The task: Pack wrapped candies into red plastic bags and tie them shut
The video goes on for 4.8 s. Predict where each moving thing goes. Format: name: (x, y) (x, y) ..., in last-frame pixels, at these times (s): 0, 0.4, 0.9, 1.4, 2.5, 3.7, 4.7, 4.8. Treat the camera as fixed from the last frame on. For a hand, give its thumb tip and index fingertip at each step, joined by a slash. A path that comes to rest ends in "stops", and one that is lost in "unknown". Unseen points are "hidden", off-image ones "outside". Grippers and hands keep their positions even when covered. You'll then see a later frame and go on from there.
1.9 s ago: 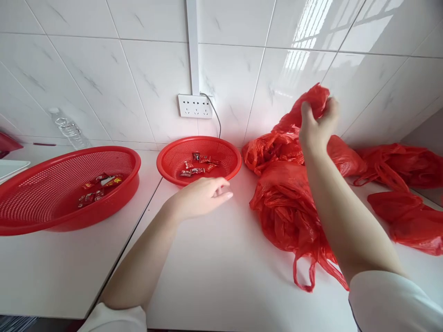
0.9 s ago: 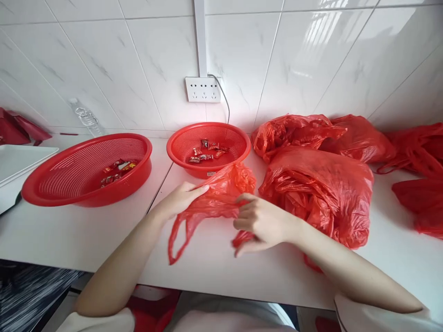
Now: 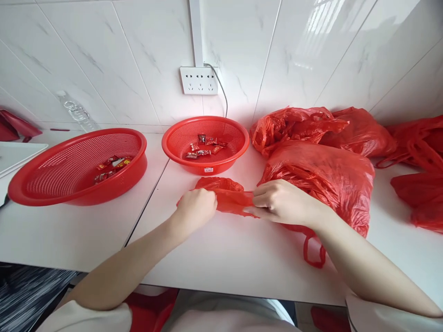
red plastic bag: (223, 196) (223, 201) (216, 193) (229, 210) (212, 203) (210, 191) stops
red mesh basket with white sticker: (206, 145) (206, 145) (206, 145) (206, 145) (206, 145) (202, 128) (193, 120) (192, 118)
dark red and silver candy: hidden hidden hidden hidden hidden hidden (221, 166) (223, 175)
left hand: (215, 196)/(207, 205) (209, 224)/(211, 215) (216, 230)/(221, 233) (195, 223)/(199, 226) (201, 176)/(204, 186) (193, 179)/(198, 173) (184, 172)/(186, 169) (185, 172)/(187, 168)
right hand: (247, 208)/(269, 214) (244, 199)/(241, 207) (237, 203)/(232, 196) (245, 205)/(239, 215) (234, 189)/(226, 178) (231, 188)/(226, 184) (222, 162)/(219, 169) (220, 165)/(221, 174)

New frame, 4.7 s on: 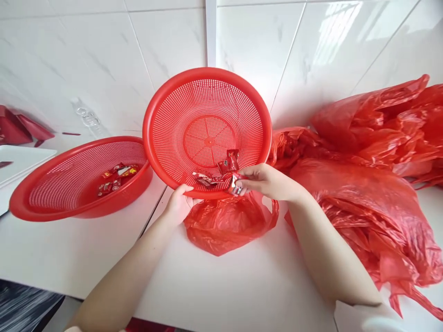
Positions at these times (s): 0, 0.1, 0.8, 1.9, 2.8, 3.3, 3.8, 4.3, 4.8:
red mesh basket with white sticker: (207, 135) (206, 133) (222, 131) (209, 130) (210, 129) (220, 134) (229, 137) stops
dark red and silver candy: (237, 187) (238, 197) (237, 234) stops
red and white wrapped candy: hidden hidden (239, 173) (236, 220) (236, 220) hidden hidden hidden hidden
red and white patterned candy packet: hidden hidden hidden hidden (232, 179) (233, 223) stops
red candy packet with bold lettering: hidden hidden hidden hidden hidden (232, 174) (239, 170) (236, 177) (229, 198)
left hand: (193, 188)/(195, 184) (194, 188)/(196, 184) (200, 192)/(203, 184) (196, 190)/(199, 187) (196, 189)/(202, 182) (202, 193)/(203, 192) (204, 195)/(205, 193) (202, 193)/(204, 191) (203, 194)/(206, 189)
right hand: (238, 184)/(233, 190) (236, 187)/(235, 195) (231, 182)/(225, 179) (237, 178)/(233, 185) (232, 177)/(227, 179) (233, 178)/(230, 171) (242, 158)/(231, 168) (233, 175)/(227, 178) (225, 192)/(222, 193)

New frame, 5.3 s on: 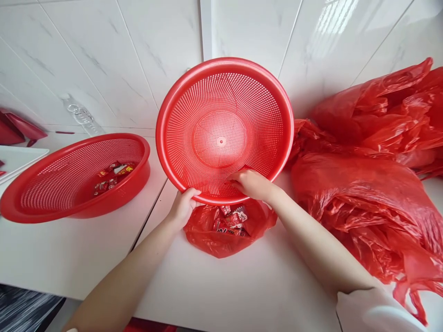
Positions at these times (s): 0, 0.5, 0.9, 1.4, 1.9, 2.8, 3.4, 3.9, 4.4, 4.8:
red mesh basket with white sticker: (224, 132) (217, 130) (218, 130) (226, 137) (208, 129) (189, 103) (253, 47) (253, 47) (231, 70) (188, 92)
red mesh basket: (80, 177) (80, 177) (80, 177) (80, 177) (80, 177) (80, 177) (90, 171) (192, 151) (206, 166) (207, 159)
small red wrapped candy: (235, 182) (229, 177) (223, 221) (223, 221) (223, 221) (223, 221) hidden hidden hidden hidden
dark red wrapped candy: hidden hidden (238, 172) (239, 180) (232, 175) (218, 213) stops
left hand: (200, 191)/(201, 187) (198, 188)/(200, 186) (198, 189)/(199, 188) (202, 192)/(204, 189) (194, 186)/(196, 184) (189, 183)/(194, 179) (144, 180)/(146, 172) (184, 186)/(197, 181) (179, 180)/(188, 169) (155, 167)/(165, 159)
right hand: (232, 182)/(228, 184) (230, 178)/(226, 177) (239, 175)/(231, 170) (234, 186)/(232, 183) (234, 186)/(228, 185) (232, 169)/(238, 156) (278, 137)/(294, 126) (283, 135)/(298, 124) (268, 144)/(282, 133) (239, 167)/(247, 139)

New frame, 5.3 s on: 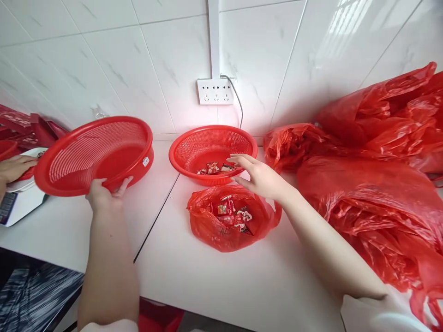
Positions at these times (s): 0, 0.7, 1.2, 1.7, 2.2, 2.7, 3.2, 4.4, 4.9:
red plastic bag: (232, 218) (233, 216) (253, 184) (257, 194) (243, 192) (257, 201) (283, 175) (265, 211) (369, 218)
left hand: (111, 181)/(103, 175) (160, 198)/(161, 200) (168, 132)/(174, 130) (259, 158)/(261, 173) (246, 150)/(258, 159) (244, 168)/(259, 173) (235, 148)/(245, 140) (214, 159)/(210, 165) unknown
right hand: (238, 178)/(229, 163) (265, 192)/(262, 182) (315, 133)/(320, 116) (274, 166)/(259, 150) (272, 168)/(271, 170) (259, 166)/(245, 152) (294, 143)/(285, 136) (275, 213)/(269, 218) unknown

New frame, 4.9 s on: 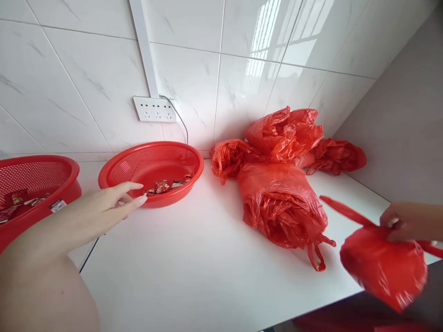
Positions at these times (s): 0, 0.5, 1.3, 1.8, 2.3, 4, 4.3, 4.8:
red plastic bag: (255, 215) (333, 197) stops
red plastic bag: hidden hidden hidden (218, 148) (212, 156) (185, 207) (199, 210) (191, 221)

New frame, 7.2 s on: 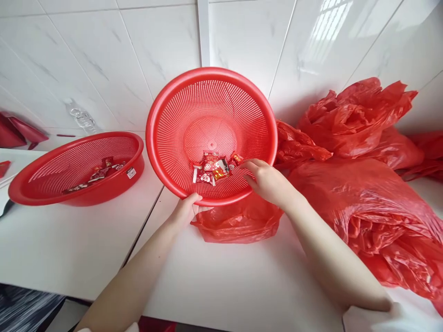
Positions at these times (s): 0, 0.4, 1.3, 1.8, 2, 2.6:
red mesh basket: (211, 137) (231, 136) (201, 131) (211, 134) (206, 132) (208, 134)
red candy with round white logo: (237, 160) (244, 176) (242, 178) (243, 210) stops
red and white wrapped candy: hidden (234, 196) (220, 184) (225, 187) (227, 191) (253, 224)
left hand: (204, 197)/(206, 195) (209, 202)/(215, 195) (200, 192)/(205, 186) (204, 195)/(209, 188) (202, 194)/(206, 188) (201, 194)/(204, 193)
right hand: (247, 175)/(240, 168) (246, 181)/(241, 173) (243, 178)/(236, 171) (231, 199)/(222, 176) (229, 197)/(219, 186) (244, 174)/(240, 171)

